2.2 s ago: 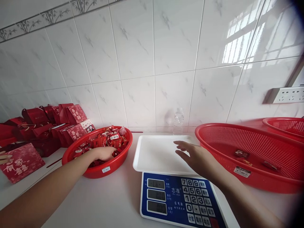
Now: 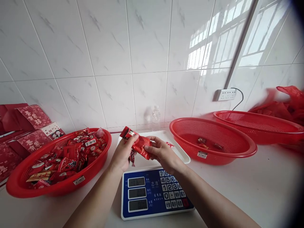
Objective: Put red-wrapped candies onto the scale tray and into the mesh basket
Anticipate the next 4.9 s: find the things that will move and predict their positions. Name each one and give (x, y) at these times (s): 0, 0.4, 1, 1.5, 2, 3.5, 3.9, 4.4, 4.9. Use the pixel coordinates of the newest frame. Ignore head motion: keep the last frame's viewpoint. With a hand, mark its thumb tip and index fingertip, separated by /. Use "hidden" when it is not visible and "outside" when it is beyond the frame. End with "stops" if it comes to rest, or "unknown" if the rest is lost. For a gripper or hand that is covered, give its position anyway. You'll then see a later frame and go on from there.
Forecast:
handful of red-wrapped candies: (137, 143) (125, 139) (137, 142) (148, 145) (151, 147) stops
left hand: (138, 134)/(137, 137) (134, 133)/(132, 134) (146, 145)/(143, 147) (142, 149)/(143, 145) (141, 138)/(137, 129) (144, 154)/(146, 156) (107, 144)/(108, 146) unknown
right hand: (145, 146)/(146, 141) (155, 142)/(148, 135) (147, 148)/(144, 138) (154, 145)/(156, 147) (149, 160)/(142, 152) (161, 152)/(153, 146) (159, 149)/(153, 141) (158, 148)/(154, 141) (161, 147)/(156, 140)

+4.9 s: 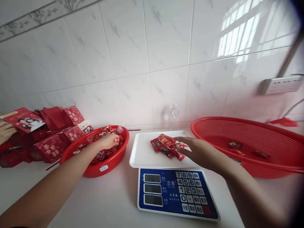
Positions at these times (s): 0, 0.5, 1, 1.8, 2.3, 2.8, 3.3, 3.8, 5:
bunch of red candy packets: hidden hidden hidden hidden (107, 150) (112, 133) (157, 144) stops
left hand: (120, 140)/(118, 139) (161, 138)/(166, 136) (122, 139)/(124, 135) (111, 159)/(116, 153) (112, 150)/(110, 149) (114, 124)/(114, 127) (159, 143)/(155, 131) (157, 143)/(154, 128) (153, 136)/(153, 130)
right hand: (178, 147)/(173, 139) (181, 147)/(174, 140) (181, 149)/(174, 140) (180, 150)/(174, 140) (179, 151)/(173, 142) (175, 146)/(170, 140) (164, 140)/(168, 143) (161, 142)/(168, 146) (167, 136)/(166, 142)

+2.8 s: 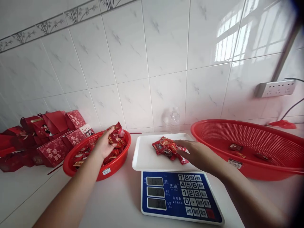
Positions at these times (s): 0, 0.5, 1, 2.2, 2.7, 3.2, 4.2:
bunch of red candy packets: (115, 136) (160, 146) (160, 146) (159, 146) (146, 138) (141, 136) (142, 136)
left hand: (117, 127)/(117, 130) (162, 145)/(157, 134) (159, 145)/(156, 130) (155, 139)/(156, 133) (143, 133)/(144, 134) (137, 131)/(137, 131) (139, 130)/(139, 131)
right hand: (177, 148)/(172, 142) (167, 142)/(170, 145) (164, 144)/(171, 148) (169, 138)/(169, 144) (177, 145)/(178, 145) (177, 149)/(172, 150) (180, 155)/(169, 151)

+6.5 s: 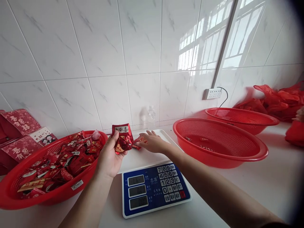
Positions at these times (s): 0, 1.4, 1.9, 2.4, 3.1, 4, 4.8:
bunch of red candy packets: (123, 138) (134, 147) (133, 148) (137, 146) (142, 147) (150, 145) (150, 145)
left hand: (119, 131)/(120, 132) (134, 139)/(136, 139) (133, 142)/(132, 142) (130, 136)/(131, 139) (141, 146)/(135, 135) (137, 152)/(140, 148) (100, 158)/(99, 144)

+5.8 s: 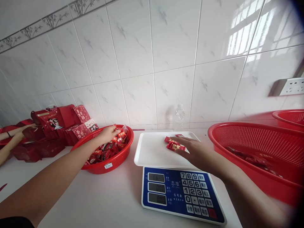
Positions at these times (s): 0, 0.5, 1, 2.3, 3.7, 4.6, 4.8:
small red-wrapped candies: (118, 130) (159, 135) (167, 132) (162, 142) stops
shiny red-wrapped candies: hidden hidden hidden (180, 134) (209, 122) (215, 120) (201, 125)
left hand: (122, 131)/(116, 134) (164, 132)/(160, 136) (173, 131)/(170, 135) (116, 150)/(113, 149) (163, 135)/(165, 134) (181, 133)/(190, 135) (168, 125)/(166, 118)
right hand: (174, 148)/(168, 139) (182, 143)/(178, 133) (180, 136)/(178, 123) (181, 128)/(180, 130) (211, 115)/(210, 116) (218, 112)/(215, 115) (203, 116)/(197, 118)

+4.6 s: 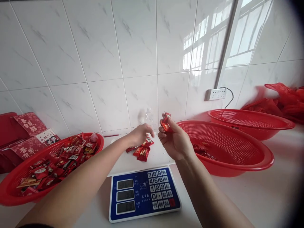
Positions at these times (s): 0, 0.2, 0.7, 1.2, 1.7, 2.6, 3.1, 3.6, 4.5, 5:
shiny red-wrapped candies: (165, 123) (156, 128) (122, 165) (122, 172) (91, 146) (100, 149) (108, 153) (109, 154) (121, 154) (121, 153)
left hand: (147, 136)/(153, 137) (132, 130)/(131, 124) (124, 144)/(126, 142) (132, 150)/(136, 149) (90, 135)/(93, 131) (101, 138)/(103, 134) (110, 140)/(112, 138) (116, 141)/(117, 142) (123, 149)/(124, 138) (124, 146)/(126, 151)
right hand: (167, 116)/(165, 119) (157, 120)/(153, 122) (125, 152)/(119, 152) (128, 148)/(121, 141) (144, 148)/(142, 148) (144, 159)/(138, 143) (145, 145)/(144, 139) (137, 145)/(136, 137) (134, 140)/(139, 147) (124, 150)/(129, 157)

